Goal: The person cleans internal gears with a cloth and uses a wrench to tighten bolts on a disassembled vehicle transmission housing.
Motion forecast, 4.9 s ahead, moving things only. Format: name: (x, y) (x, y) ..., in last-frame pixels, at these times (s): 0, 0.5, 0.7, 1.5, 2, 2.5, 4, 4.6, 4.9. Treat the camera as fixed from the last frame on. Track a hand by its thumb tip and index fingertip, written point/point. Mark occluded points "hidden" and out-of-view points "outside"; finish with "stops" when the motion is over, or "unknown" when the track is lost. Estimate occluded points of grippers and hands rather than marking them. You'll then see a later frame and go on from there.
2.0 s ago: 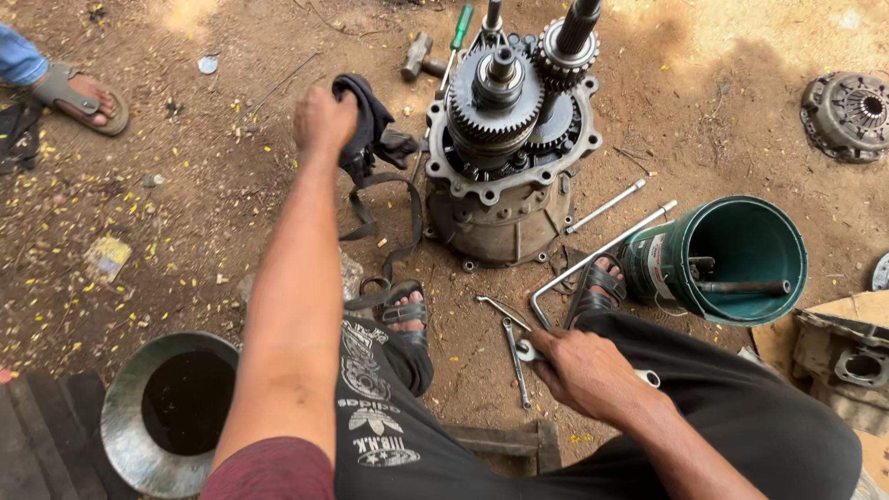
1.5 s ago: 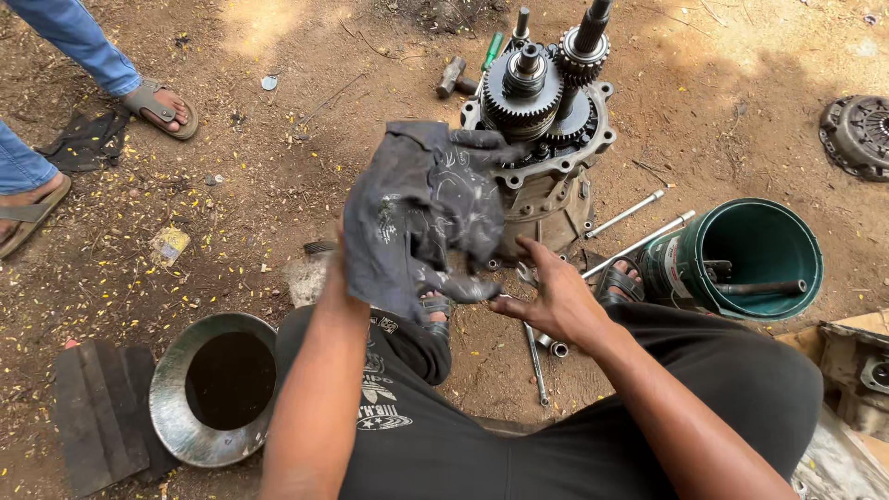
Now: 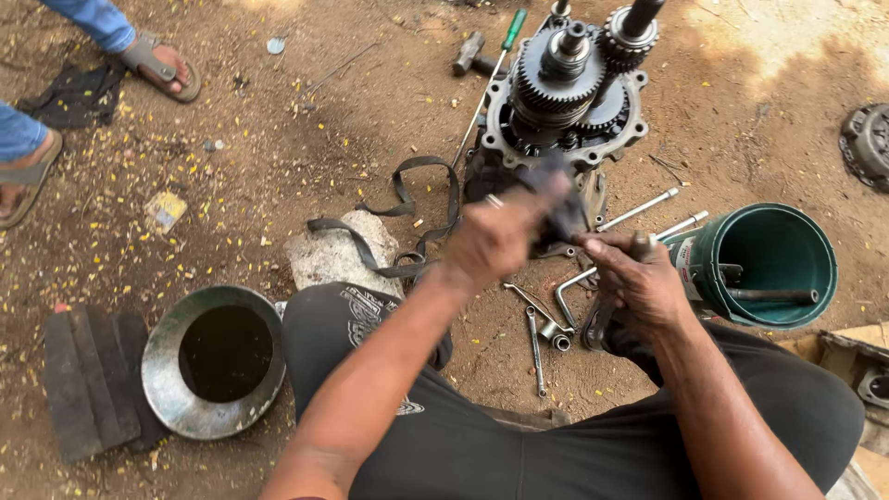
dark grey cloth: (553, 206) (361, 293) (359, 301) (370, 252) (574, 285) (479, 303) (439, 250) (598, 277) (564, 275)
long black strap: (406, 211) (406, 211) (406, 211) (442, 202) (651, 238) outside (767, 473) stops
open-ended combination wrench: (628, 246) (584, 282) (575, 287) (567, 279) (809, 253) hidden outside (601, 375) hidden
left hand: (527, 209)/(563, 175) (416, 284)/(410, 269) (408, 298)/(407, 275) (461, 275)/(444, 245) (565, 308)/(541, 293) (520, 258)/(501, 253) (419, 201)/(405, 204) (614, 315)/(593, 235) (514, 176)/(464, 133)
right hand: (588, 251)/(579, 245) (559, 281)/(563, 266) (553, 287)/(558, 269) (539, 301)/(554, 226) (747, 258)/(746, 223) outside outside (585, 273)/(548, 269) (567, 310)/(583, 284)

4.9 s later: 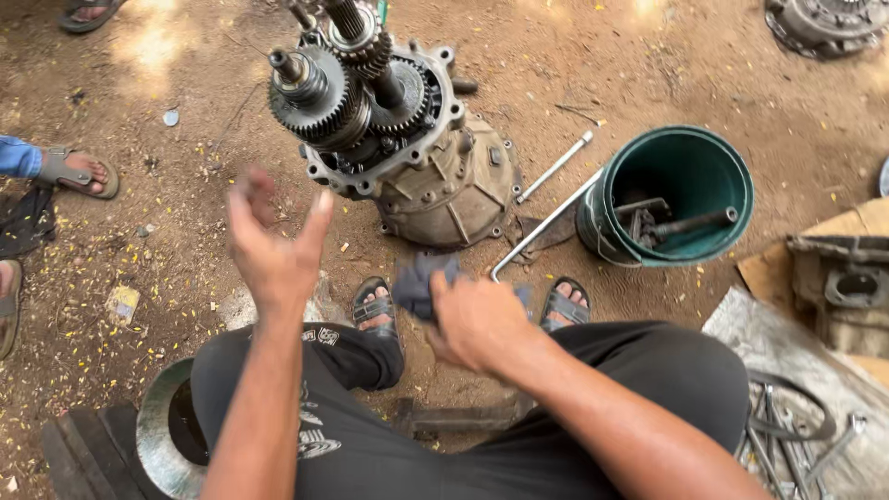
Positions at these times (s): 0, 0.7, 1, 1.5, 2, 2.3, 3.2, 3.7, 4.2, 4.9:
dark grey cloth: (421, 285) (413, 315) stops
large steel gear on shaft: (307, 89) (295, 82) (294, 81) (291, 85) stops
left hand: (324, 205)/(261, 178) (339, 106)/(257, 85) (321, 129)/(268, 63) (339, 107)/(248, 75) (325, 108)/(258, 70) (316, 137)/(283, 60) (310, 136)/(267, 62) (329, 112)/(246, 86) (317, 127)/(267, 54) (332, 105)/(235, 73)
right hand: (427, 324)/(451, 285) (437, 347)/(446, 311) (434, 354)/(451, 312) (437, 355)/(448, 308) (437, 356)/(452, 311) (441, 353)/(455, 311) (446, 354)/(457, 307) (442, 357)/(455, 310) stops

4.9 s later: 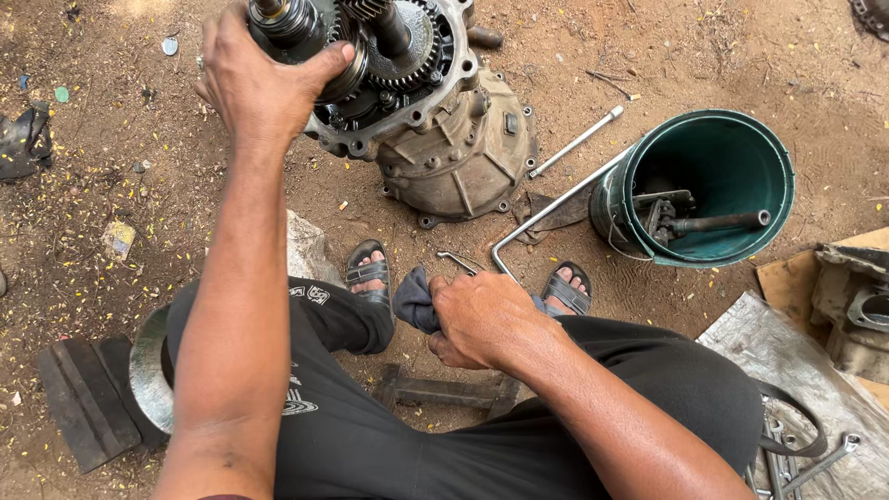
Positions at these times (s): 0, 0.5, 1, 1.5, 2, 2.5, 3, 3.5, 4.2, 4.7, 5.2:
left hand: (345, 53)/(239, 5) (310, 99)/outside (357, 61)/(240, 13) (322, 89)/outside (350, 66)/(248, 13) (339, 82)/outside (344, 77)/(252, 1) (324, 89)/outside (343, 60)/outside (329, 91)/outside (344, 80)/outside

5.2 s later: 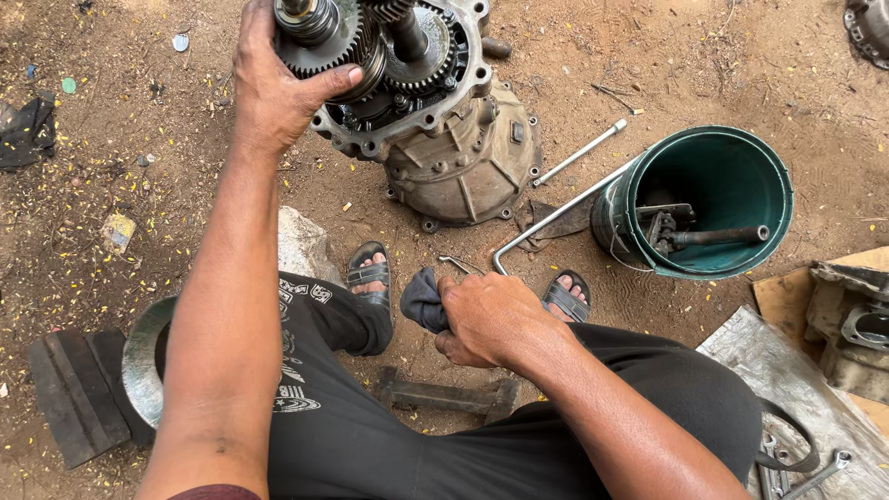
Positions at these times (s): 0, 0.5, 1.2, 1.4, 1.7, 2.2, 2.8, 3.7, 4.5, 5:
dark grey cloth: (422, 297) (433, 234) (210, 186) (183, 170) (259, 191) (293, 174) (281, 195) (282, 209) (349, 248) (328, 214)
long ring spanner: (461, 264) (461, 264) (461, 264) (461, 264) (461, 264) (461, 264) (470, 270) (518, 188) (337, 269) (391, 122)
large steel gear on shaft: (317, 31) (297, 31) stops
left hand: (362, 77)/outside (356, 188)/(305, 163) (171, 152)/(171, 142) (178, 132)/(177, 119) (244, 162)/(245, 145) (254, 137)/(262, 129) (291, 145)/(273, 150) (286, 145)/(270, 148) (348, 185)/(360, 180) (331, 155)/(310, 137)
right hand: (445, 340)/(465, 301) (437, 294)/(468, 259) (864, 395)/(877, 335) (850, 433)/(837, 432) (672, 473)/(672, 476) (656, 316)/(660, 313) (501, 287)/(506, 277) (522, 202)/(529, 204) (405, 259)/(402, 273) (432, 141)/(448, 125)

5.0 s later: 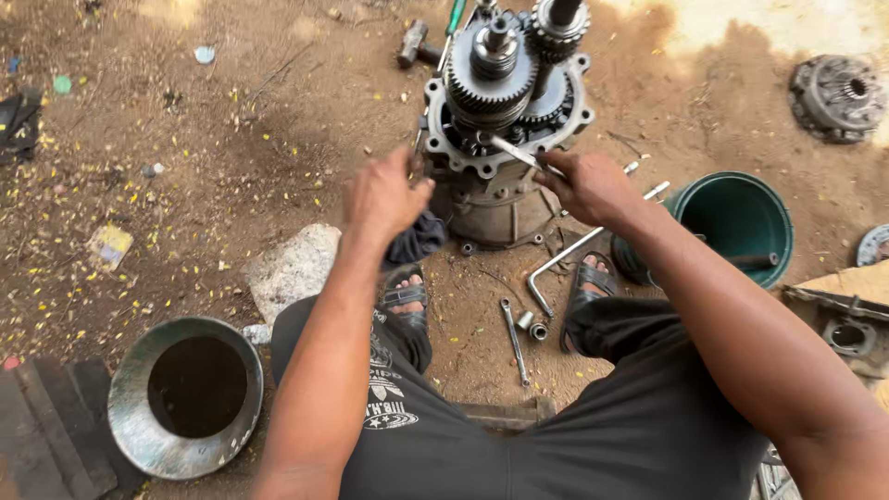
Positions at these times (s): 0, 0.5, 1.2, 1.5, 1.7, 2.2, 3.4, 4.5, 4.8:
dark grey cloth: (417, 239) (437, 248) (476, 238) (467, 233) (470, 238) (455, 250) (474, 254) (475, 243) (476, 258)
long ring spanner: (528, 160) (520, 149) (533, 153) (534, 152) (535, 158) (573, 153) (555, 180) (540, 167) (609, 142)
left hand: (432, 184)/(406, 164) (458, 207)/(456, 139) (499, 187)/(409, 142) (496, 186)/(415, 140) (503, 191)/(417, 140) (468, 202)/(447, 182) (497, 209)/(503, 138) (495, 203)/(500, 134) (503, 219)/(513, 155)
right hand: (537, 179)/(540, 167) (515, 151)/(533, 164) (530, 163)/(579, 182) (529, 152)/(575, 181) (531, 156)/(578, 178) (575, 161)/(619, 187) (561, 190)/(555, 215) (543, 185)/(537, 155) (606, 150)/(613, 168)

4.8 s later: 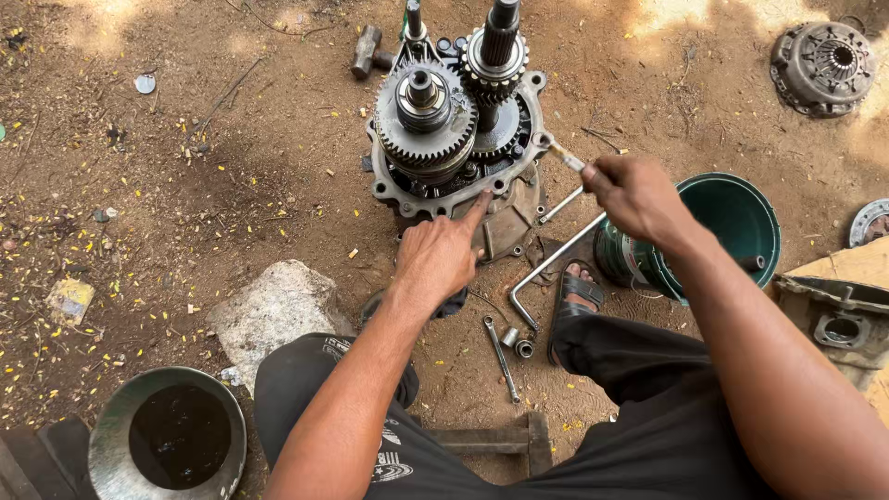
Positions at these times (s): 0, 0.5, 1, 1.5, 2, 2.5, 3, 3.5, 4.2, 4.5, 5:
dark grey cloth: (450, 300) (455, 295) (458, 292) (443, 241) (444, 224) hidden hidden hidden hidden hidden hidden
long ring spanner: (586, 169) (607, 174) (606, 139) (618, 148) (615, 144) (611, 146) (613, 114) (617, 84) stops
left hand: (477, 255)/(483, 185) (481, 254)/(477, 197) (483, 253)/(479, 200) (462, 242)/(427, 219) (437, 207)/(433, 199) (439, 219)/(434, 211) (457, 227)/(433, 216) (460, 230)/(438, 211) (459, 231)/(435, 210) (453, 225)/(439, 210) (463, 225)/(440, 210)
right hand: (584, 176)/(592, 192) (575, 159)/(582, 181) (567, 133)/(576, 146) (624, 164)/(648, 155) (600, 149)/(645, 182) (572, 147)/(598, 156) (578, 92)/(583, 114) (563, 71)/(570, 84) (595, 83)/(616, 87) (598, 87)/(632, 100) (605, 75)/(638, 109)

